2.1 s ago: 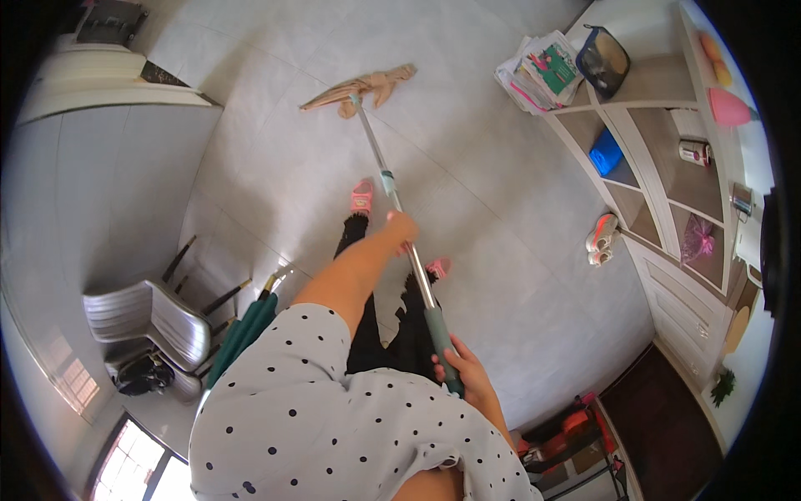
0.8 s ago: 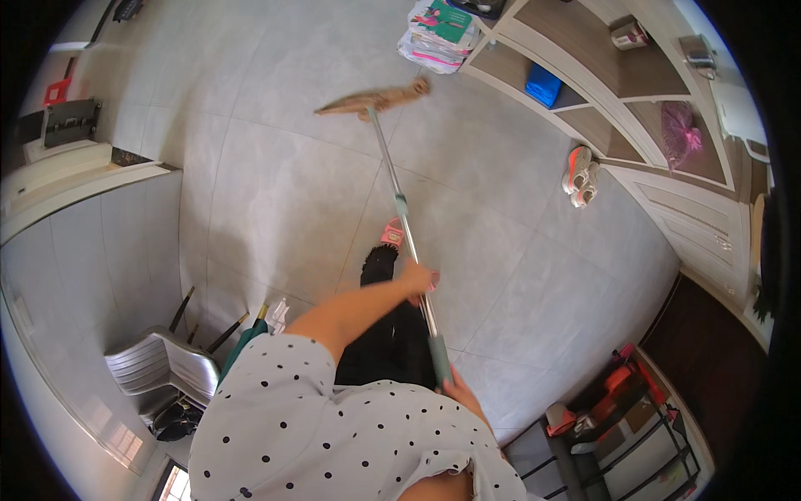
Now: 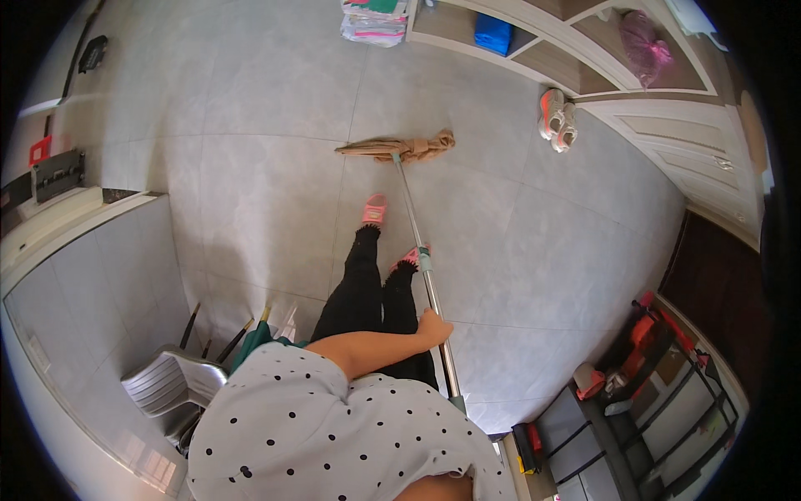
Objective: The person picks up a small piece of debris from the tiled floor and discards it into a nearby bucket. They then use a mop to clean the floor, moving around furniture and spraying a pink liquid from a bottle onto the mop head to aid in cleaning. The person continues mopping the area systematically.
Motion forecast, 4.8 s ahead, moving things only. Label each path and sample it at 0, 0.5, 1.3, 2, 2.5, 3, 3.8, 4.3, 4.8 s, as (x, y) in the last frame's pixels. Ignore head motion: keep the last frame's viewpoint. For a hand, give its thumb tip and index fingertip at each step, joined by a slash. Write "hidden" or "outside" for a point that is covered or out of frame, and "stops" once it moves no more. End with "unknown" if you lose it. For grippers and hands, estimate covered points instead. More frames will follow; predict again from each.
mop with metal handle and tan cloth: (422, 250) (451, 139) (480, 139) (402, 245) (243, 238) (348, 243) (369, 215) (412, 213) (407, 265)
left hand: (446, 321)/(430, 312) (467, 207)/(453, 202) (478, 205)/(464, 195) (445, 327)/(424, 316) (303, 241)/(308, 250) (433, 264)/(426, 264) (450, 216)/(436, 225) (491, 263)/(487, 260) (502, 278)/(501, 286)
right hand: (466, 428)/(469, 411) (486, 344)/(473, 321) (478, 313)/(470, 304) (474, 434)/(479, 416) (335, 299)/(339, 281) (492, 328)/(485, 310) (547, 311)/(531, 291) (540, 330)/(533, 317) (587, 340)/(580, 317)

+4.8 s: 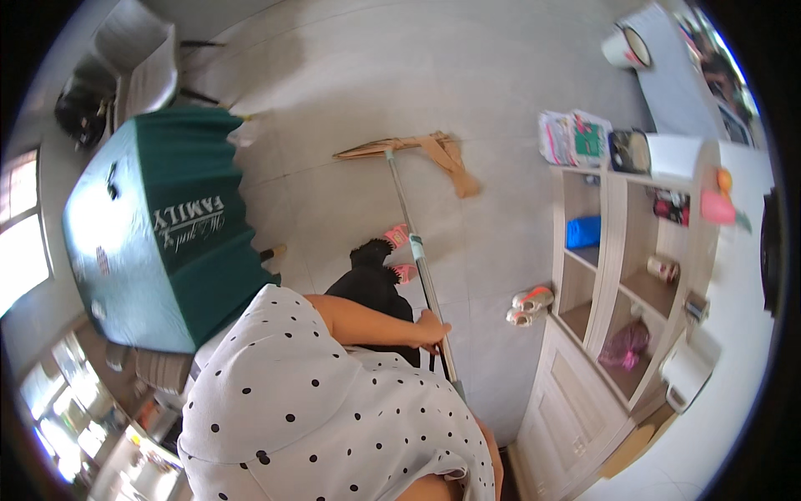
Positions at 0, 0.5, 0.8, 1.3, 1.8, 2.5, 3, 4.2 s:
mop with metal handle and tan cloth: (416, 243) (287, 188) (323, 194) (478, 275) (510, 269) (465, 303) (460, 363) (449, 358)
left hand: (446, 325)/(434, 328) (342, 200)/(346, 211) (384, 224)/(384, 232) (503, 348)/(501, 338) (520, 323)/(501, 318) (440, 361)/(439, 358) (438, 413)/(429, 397) (407, 379)/(401, 376)
right hand: (461, 417)/(465, 401) (387, 240)/(386, 227) (438, 276)/(435, 266) (547, 403)/(544, 393) (540, 409)/(537, 394) (459, 425)/(459, 414) (433, 469)/(436, 459) (382, 451)/(382, 441)

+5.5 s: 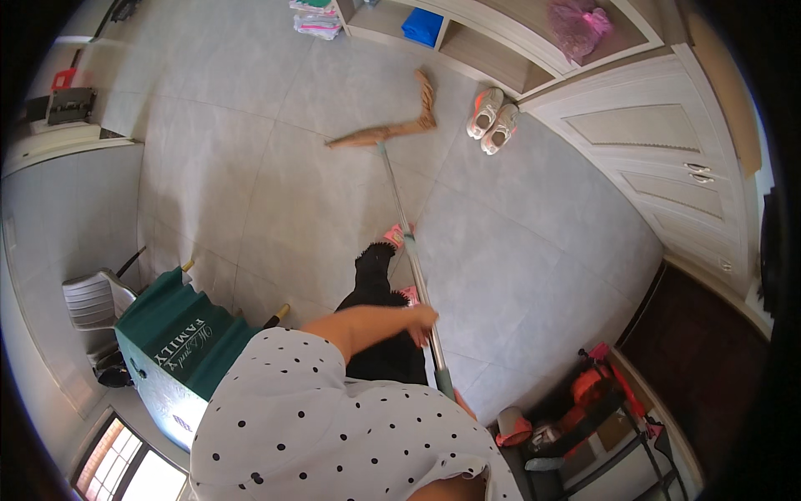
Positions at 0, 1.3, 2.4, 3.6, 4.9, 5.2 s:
mop with metal handle and tan cloth: (409, 240) (417, 238) (375, 218) (355, 246) (361, 46) (379, 37)
left hand: (437, 319)/(427, 336) (432, 331)/(431, 324) (412, 283)/(409, 292) (376, 318)/(379, 316) (387, 326)/(392, 327) (393, 328)/(396, 325)
right hand: (450, 392)/(454, 376) (458, 395)/(462, 380) (449, 374)/(453, 349) (473, 418)/(471, 373) outside outside

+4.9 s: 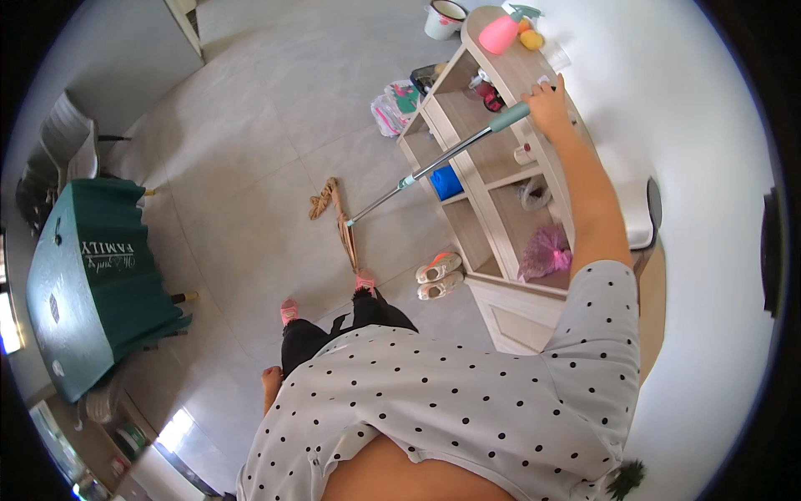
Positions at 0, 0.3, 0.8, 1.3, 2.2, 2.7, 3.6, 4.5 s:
pink spray bottle: (501, 33) (501, 33) (501, 33) (465, 32) (89, 258) (66, 271) stops
left hand: (279, 366)/(281, 369) (284, 371)/(287, 370) (291, 405)/(292, 406) (310, 419)/(312, 422) (112, 254)/(97, 254) (67, 262)/(65, 280) (87, 277)/(94, 277) (102, 154)/(108, 155)
right hand: (536, 105)/(530, 103) (531, 104)/(530, 102) (502, 28)/(523, 28) (483, 19)/(492, 15) (95, 257)/(88, 249) (102, 162)/(104, 165) (82, 104)/(84, 105) (68, 95)/(74, 93)

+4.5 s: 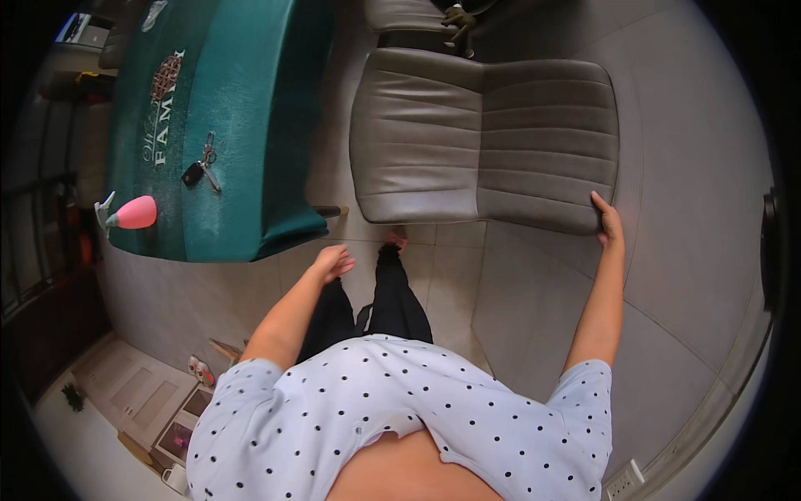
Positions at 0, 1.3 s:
gray padded chair: (482, 140) (456, 274)
left hand: (344, 246)/(345, 247) (298, 315)/(301, 313)
right hand: (593, 194)/(591, 194) (491, 388)/(497, 380)

